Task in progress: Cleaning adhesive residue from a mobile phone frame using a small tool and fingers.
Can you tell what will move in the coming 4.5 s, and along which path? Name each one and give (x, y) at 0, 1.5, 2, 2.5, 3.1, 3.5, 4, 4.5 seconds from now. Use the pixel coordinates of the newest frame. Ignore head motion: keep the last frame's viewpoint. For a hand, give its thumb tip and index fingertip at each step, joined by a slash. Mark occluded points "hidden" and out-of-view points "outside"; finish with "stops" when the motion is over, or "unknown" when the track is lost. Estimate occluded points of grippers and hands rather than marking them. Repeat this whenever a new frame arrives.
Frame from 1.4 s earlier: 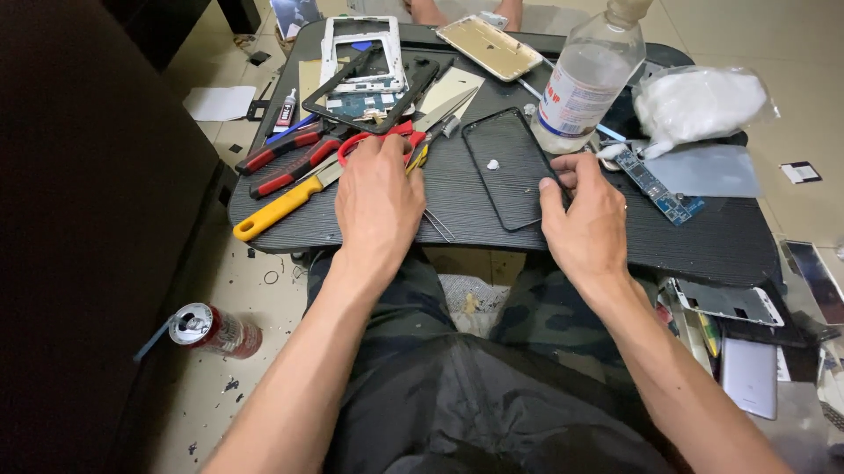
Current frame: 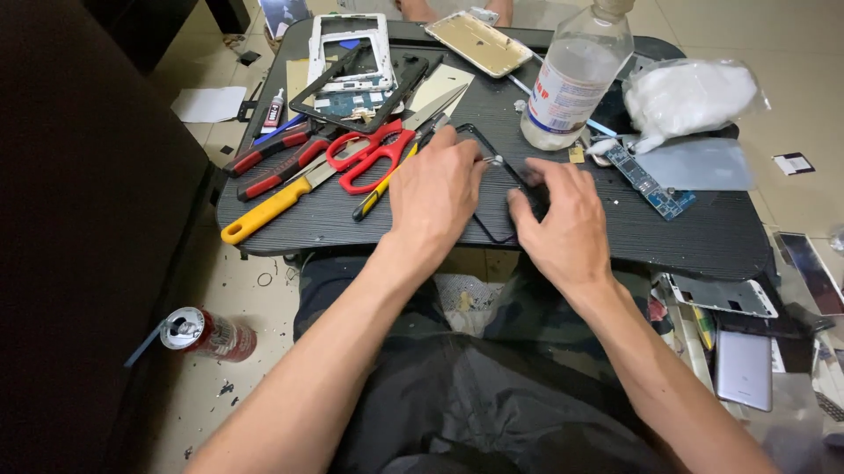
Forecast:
thin metal tweezers: (480, 162) (457, 191) (452, 194) (469, 137) (482, 154) (483, 161) (491, 170) (493, 168)
small white cotton wad: (497, 161) (517, 182) (513, 188) (566, 165) hidden hidden hidden hidden
left hand: (479, 167)/(472, 164) (497, 187)/(493, 185) (491, 189)/(488, 185) (461, 144)/(467, 127) (485, 159)/(484, 148) (483, 161)/(483, 158) (490, 168)/(491, 169) (492, 171)/(491, 169)
right hand: (514, 197)/(526, 166) (531, 191)/(528, 187) (516, 198)/(513, 179) (573, 170)/(569, 169) (554, 180)/(555, 174) (536, 197)/(532, 188) stops

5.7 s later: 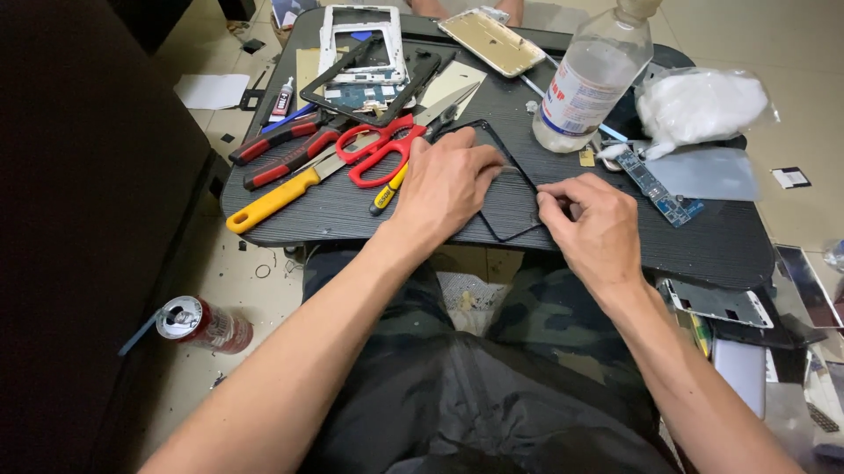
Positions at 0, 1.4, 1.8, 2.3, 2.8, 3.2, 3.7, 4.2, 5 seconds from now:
thin metal tweezers: (504, 167) (504, 170) (497, 157) (492, 155) (492, 156) (496, 162) (508, 172) (514, 184) (514, 184)
left hand: (496, 169)/(499, 165) (497, 171)/(500, 169) (490, 158)/(490, 158) (488, 153)/(487, 153) (485, 154)/(487, 155) (491, 163)/(489, 163) (501, 171)/(499, 173) (504, 183)/(504, 182) (510, 182)/(509, 183)
right hand: (545, 194)/(539, 190) (544, 194)/(540, 190) (544, 194)/(541, 189) (544, 195)/(539, 191) (541, 197)/(537, 192) (534, 212)/(549, 187) (537, 215)/(546, 202) stops

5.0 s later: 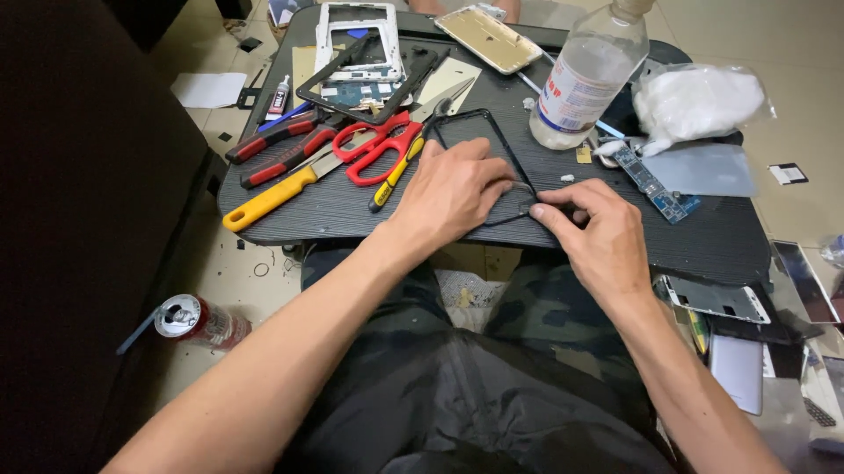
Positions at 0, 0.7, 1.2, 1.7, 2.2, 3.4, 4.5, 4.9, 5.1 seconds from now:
thin metal tweezers: (512, 182) (514, 182) (507, 159) (509, 160) (525, 175) (515, 165) stops
small white cotton wad: (567, 178) (567, 178) (569, 181) (595, 155) (548, 179) (561, 171) (548, 181) stops
left hand: (508, 179)/(507, 181) (508, 180)/(504, 182) (505, 162)/(502, 158) (501, 163)/(500, 156) (521, 169)/(522, 164) (506, 161)/(500, 162) (517, 173)/(515, 161) stops
right hand: (540, 213)/(542, 198) (536, 212)/(541, 197) (577, 186)/(575, 176) (601, 158)/(592, 159) (560, 176)/(552, 171) (571, 168)/(564, 164) (554, 190)/(557, 179) (551, 190)/(559, 185) (551, 192)/(559, 187)

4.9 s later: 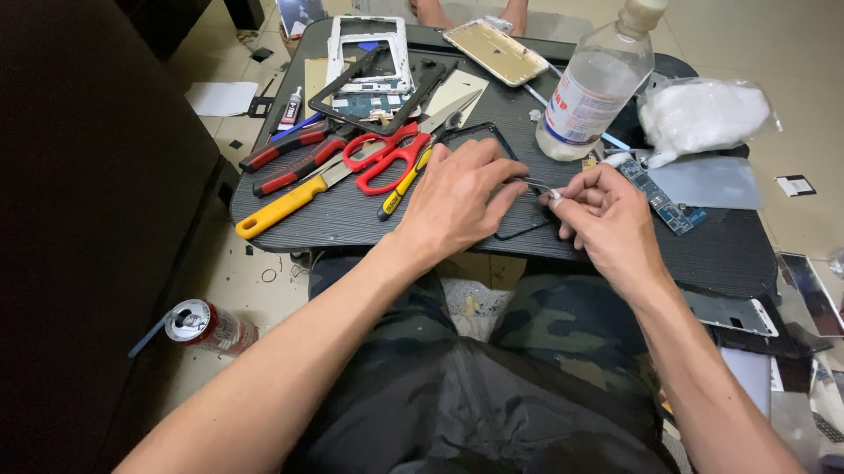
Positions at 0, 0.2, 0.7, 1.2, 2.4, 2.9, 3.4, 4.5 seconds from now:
thin metal tweezers: (526, 182) (526, 182) (516, 181) (519, 192) (517, 218) (525, 217) (522, 218) (521, 204)
small white cotton wad: (554, 195) (552, 195) (535, 189) (536, 199) (535, 220) (542, 219) (542, 220) (540, 206)
left hand: (521, 185)/(523, 173) (519, 186)/(521, 177) (513, 179)/(509, 176) (513, 186)/(508, 186) (510, 212)/(510, 212) (524, 209)/(520, 210) (519, 213)/(517, 213) (515, 198)/(512, 199)
right hand: (557, 202)/(565, 197) (557, 204)/(565, 199) (540, 224)/(562, 203) (544, 218)/(549, 205) (531, 231)/(531, 179) stops

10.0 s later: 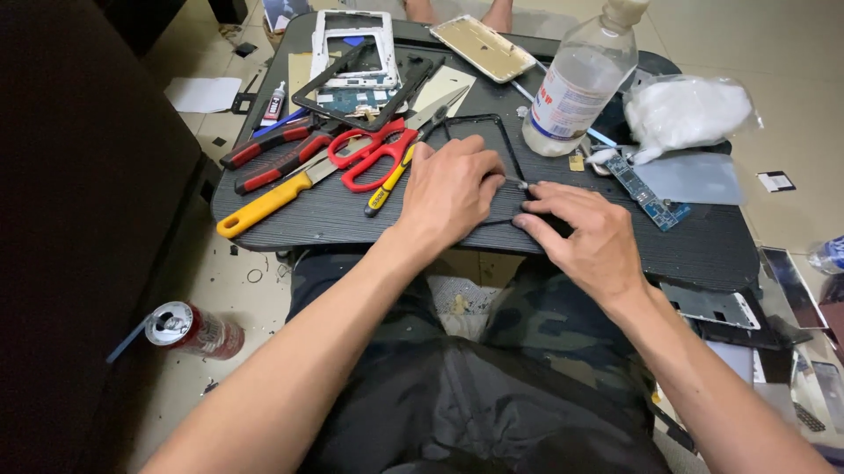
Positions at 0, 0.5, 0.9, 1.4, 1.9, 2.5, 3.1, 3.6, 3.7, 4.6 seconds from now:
thin metal tweezers: (506, 180) (507, 182) (509, 184) (499, 166) (494, 196) (508, 204) (509, 200) (513, 202) (515, 203) (453, 150)
small white cotton wad: (522, 186) (523, 189) (524, 192) (515, 168) (518, 204) (526, 210) (527, 206) (529, 207) (531, 207) (480, 148)
left hand: (500, 179)/(495, 179) (496, 181)/(495, 183) (502, 182)/(499, 183) (492, 162)/(491, 166) (489, 198)/(488, 196) (499, 204)/(498, 205) (499, 200)/(499, 200) (504, 202)/(502, 203) (504, 202)/(504, 204) (452, 157)/(451, 155)
right hand: (521, 217)/(527, 206) (522, 218)/(527, 206) (525, 218)/(528, 206) (524, 218)/(528, 204) (529, 183)/(526, 168) (525, 181)/(512, 161) (525, 180)/(510, 162) (524, 181)/(508, 163) (524, 180)/(508, 163) (532, 182)/(544, 208)

